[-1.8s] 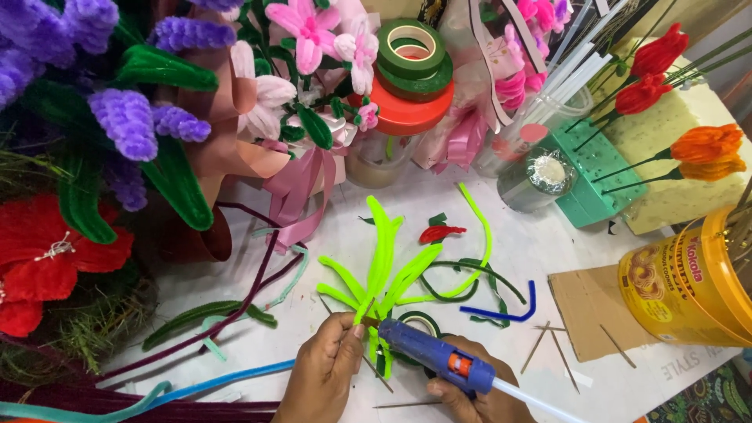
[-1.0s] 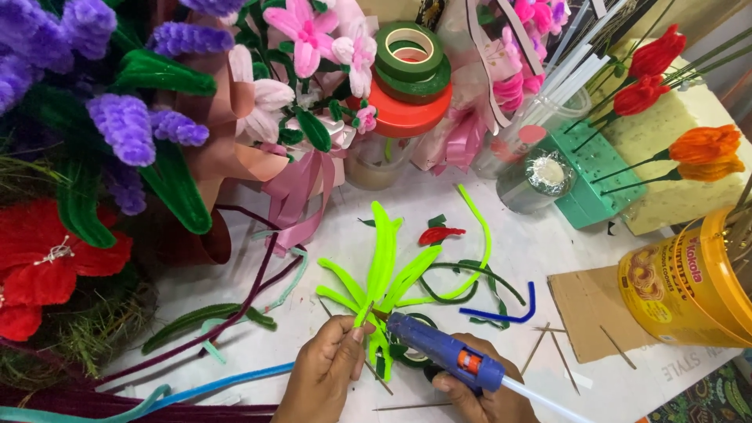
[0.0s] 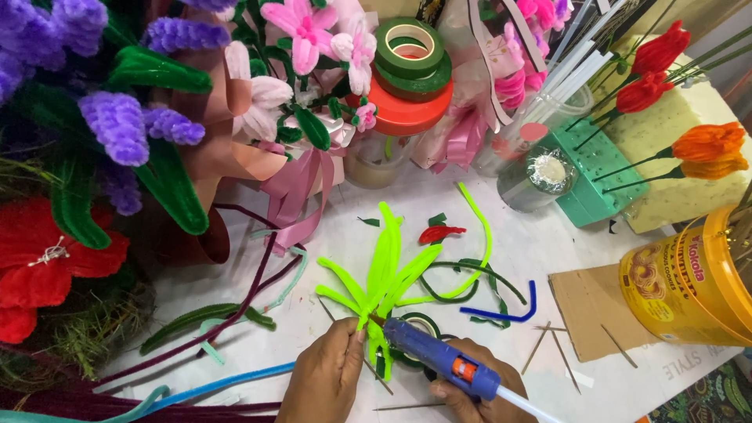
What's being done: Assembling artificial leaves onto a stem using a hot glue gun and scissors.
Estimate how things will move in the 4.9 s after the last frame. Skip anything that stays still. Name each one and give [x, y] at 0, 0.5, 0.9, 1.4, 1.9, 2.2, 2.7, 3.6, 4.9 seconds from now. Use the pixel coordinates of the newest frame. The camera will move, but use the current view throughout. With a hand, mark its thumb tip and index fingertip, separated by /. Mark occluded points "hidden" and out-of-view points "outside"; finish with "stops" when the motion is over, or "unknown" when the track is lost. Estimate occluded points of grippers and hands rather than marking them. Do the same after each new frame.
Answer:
blue hot glue gun: [442, 357] [447, 359] [448, 362] [584, 274] [580, 275] [587, 285] stops
lime green pipe-cleaner leaf on a stick: [384, 258] [420, 274] [408, 272] [352, 237] [348, 237] [350, 238] [369, 242] [378, 238] [307, 227]
green floral tape roll: [414, 337] [414, 337] [414, 337] [414, 337] [414, 337] [410, 340] [442, 350] hidden [442, 336]
left hand: [361, 337]/[363, 334] [359, 341]/[359, 320] [354, 335]/[353, 319] [338, 325]/[348, 318] [337, 325]/[352, 314] [340, 326]/[355, 317] [365, 342]/[368, 325] [400, 354]/[390, 327] [346, 312]/[353, 311]
right hand: [433, 387]/[444, 343] [437, 385]/[451, 342] [436, 387]/[447, 351] [584, 281]/[551, 281] [570, 304]/[575, 291] [413, 348]/[406, 334] [441, 356]/[431, 347] [400, 334]/[401, 338] [422, 360]/[430, 343]

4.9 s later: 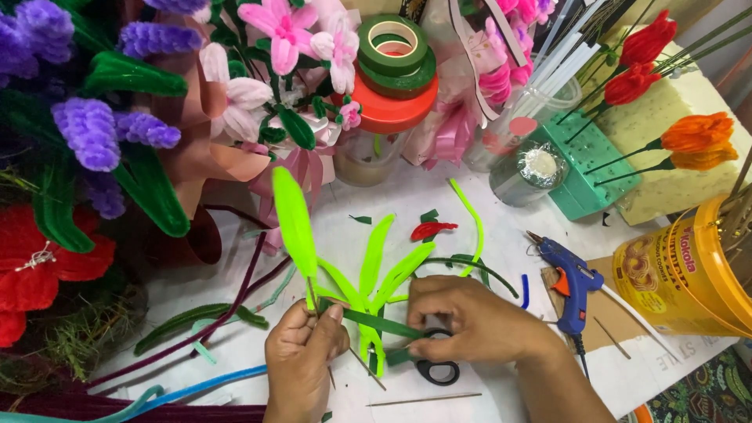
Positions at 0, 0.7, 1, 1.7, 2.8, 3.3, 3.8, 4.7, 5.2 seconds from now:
lime green pipe-cleaner leaf on a stick: [295, 226] [329, 233] [360, 237] [369, 238] [373, 247] [366, 251] [371, 257] [395, 270] [386, 260]
green floral tape roll: [430, 331] [394, 340] [400, 344] stops
left hand: [336, 310]/[344, 309] [354, 319]/[362, 327] [366, 326]/[358, 303] [352, 324]/[358, 306] [349, 320]/[361, 328] [344, 320]/[357, 343] [349, 323]/[355, 351] [365, 325]/[373, 364] [369, 341]/[363, 323]
right hand: [411, 355]/[419, 338] [371, 327]/[371, 321] [397, 310]/[404, 308] [382, 304]/[396, 306] [369, 315]/[379, 320] [367, 321]/[378, 323] [370, 323]/[379, 327] [381, 334]/[370, 313] [387, 319]/[373, 302]

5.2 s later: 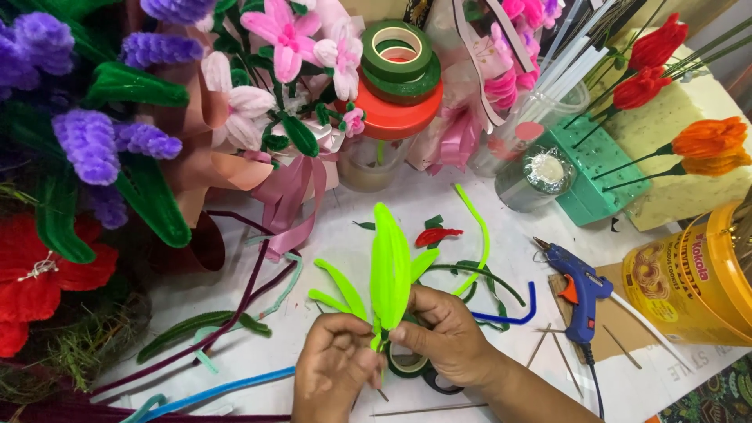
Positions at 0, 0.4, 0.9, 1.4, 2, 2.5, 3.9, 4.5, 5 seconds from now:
lime green pipe-cleaner leaf on a stick: [390, 268] [383, 268] [407, 282] [393, 279] [301, 377] [288, 312] [326, 301] [361, 312] [313, 298]
green floral tape roll: [407, 354] [407, 354] [407, 354] [407, 354] [396, 371] [410, 403] [408, 402] [407, 400] [406, 396]
left hand: [373, 351]/[367, 332] [372, 342]/[368, 334] [375, 349]/[376, 345] [380, 349]/[370, 313] [362, 362]/[359, 332] [352, 345]/[330, 301] [357, 354]/[347, 297] [365, 346]/[367, 334] [366, 355]/[359, 321]
right hand: [391, 329]/[377, 311] [381, 327]/[373, 319] [382, 342]/[371, 329] [380, 326]/[392, 322] [368, 362]/[368, 357] [363, 349]/[364, 346] [364, 367]/[372, 371] [369, 363]/[370, 355] [370, 348]/[375, 354]

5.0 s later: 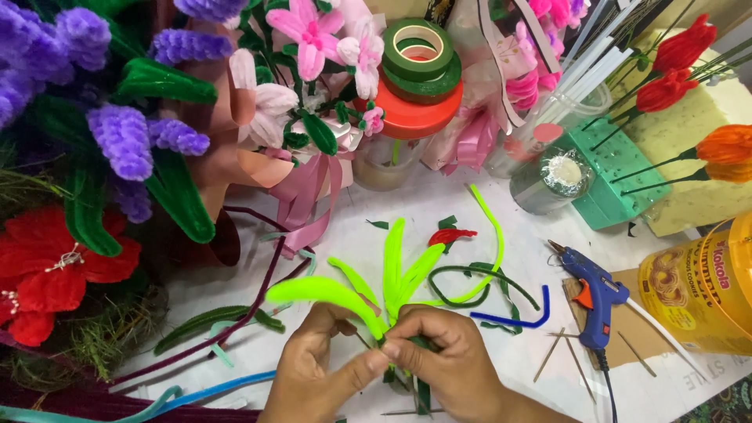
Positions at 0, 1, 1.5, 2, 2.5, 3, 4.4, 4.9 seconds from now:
lime green pipe-cleaner leaf on a stick: [329, 294] [349, 284] [353, 286] [317, 292] [315, 286] [345, 271] [339, 269] [349, 267]
green floral tape roll: [421, 394] [411, 395] [413, 396] [417, 391] [408, 390] stops
left hand: [381, 352]/[374, 318] [390, 349]/[379, 342] [377, 340]/[381, 333] [371, 333]/[374, 333] [377, 332]/[364, 334] [394, 356]/[378, 313] [381, 333]/[370, 337] [382, 339]/[376, 336]
right hand: [385, 345]/[389, 351] [383, 355]/[393, 358] [382, 352]/[385, 356] [382, 346]/[374, 343] [378, 350]/[369, 345] [385, 343]/[387, 343] [383, 349]/[384, 353] [381, 352]/[384, 350]

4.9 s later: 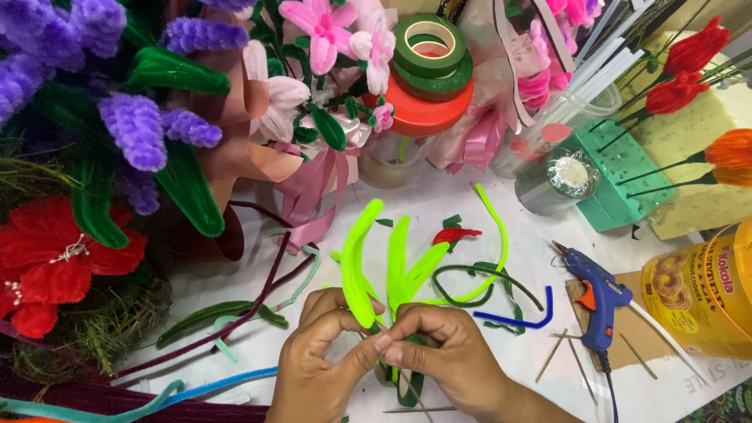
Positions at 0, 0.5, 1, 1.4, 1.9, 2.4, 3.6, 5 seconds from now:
lime green pipe-cleaner leaf on a stick: [355, 264] [344, 262] [350, 254] [396, 233] [368, 248] [307, 270] [293, 208] [315, 199]
green floral tape roll: [409, 384] [408, 378] [407, 379] [408, 372] [395, 370] [393, 379] [370, 367] [364, 372]
left hand: [387, 337]/[381, 334] [384, 334]/[375, 334] [392, 342]/[373, 321] [416, 359]/[402, 343] [393, 354]/[381, 294] [383, 352]/[372, 356] [374, 326]/[369, 324] [371, 324]/[365, 324]
right hand: [385, 350]/[388, 348] [386, 350]/[391, 347] [385, 346]/[395, 336] [402, 328]/[411, 321] [403, 355]/[405, 347] [397, 357]/[380, 319] [398, 334]/[393, 337] [381, 357]/[371, 351]

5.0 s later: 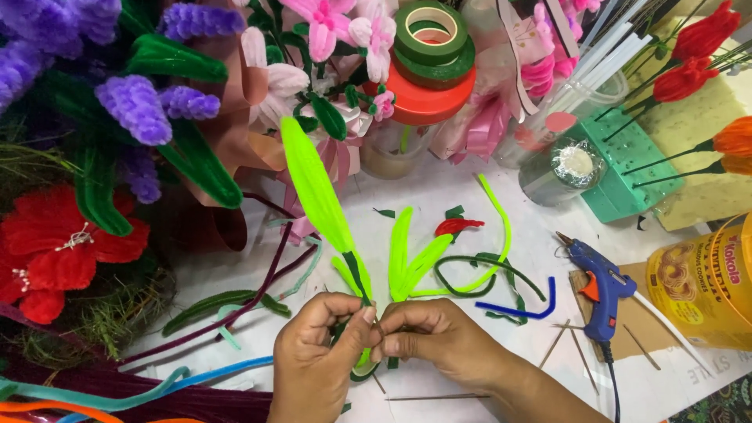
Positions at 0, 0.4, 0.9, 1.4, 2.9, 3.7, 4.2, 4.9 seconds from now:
lime green pipe-cleaner leaf on a stick: [315, 190] [351, 149] [327, 160] [346, 180] [406, 177] [415, 180] [367, 164] [339, 175]
green floral tape roll: [364, 361] [370, 356] [368, 355] [362, 347] stops
left hand: [372, 314]/[365, 314] [377, 317]/[376, 313] [380, 320]/[381, 318] [386, 322]/[386, 320] [386, 325]/[388, 322] [387, 322]/[387, 324] [379, 318]/[376, 320] [381, 322]/[376, 325]
right hand: [381, 346]/[371, 341] [393, 325]/[389, 323] [387, 324]/[396, 317] [383, 334]/[398, 321] [379, 333]/[387, 331] [378, 347]/[385, 349] [375, 338]/[378, 327] [369, 344]/[392, 328]

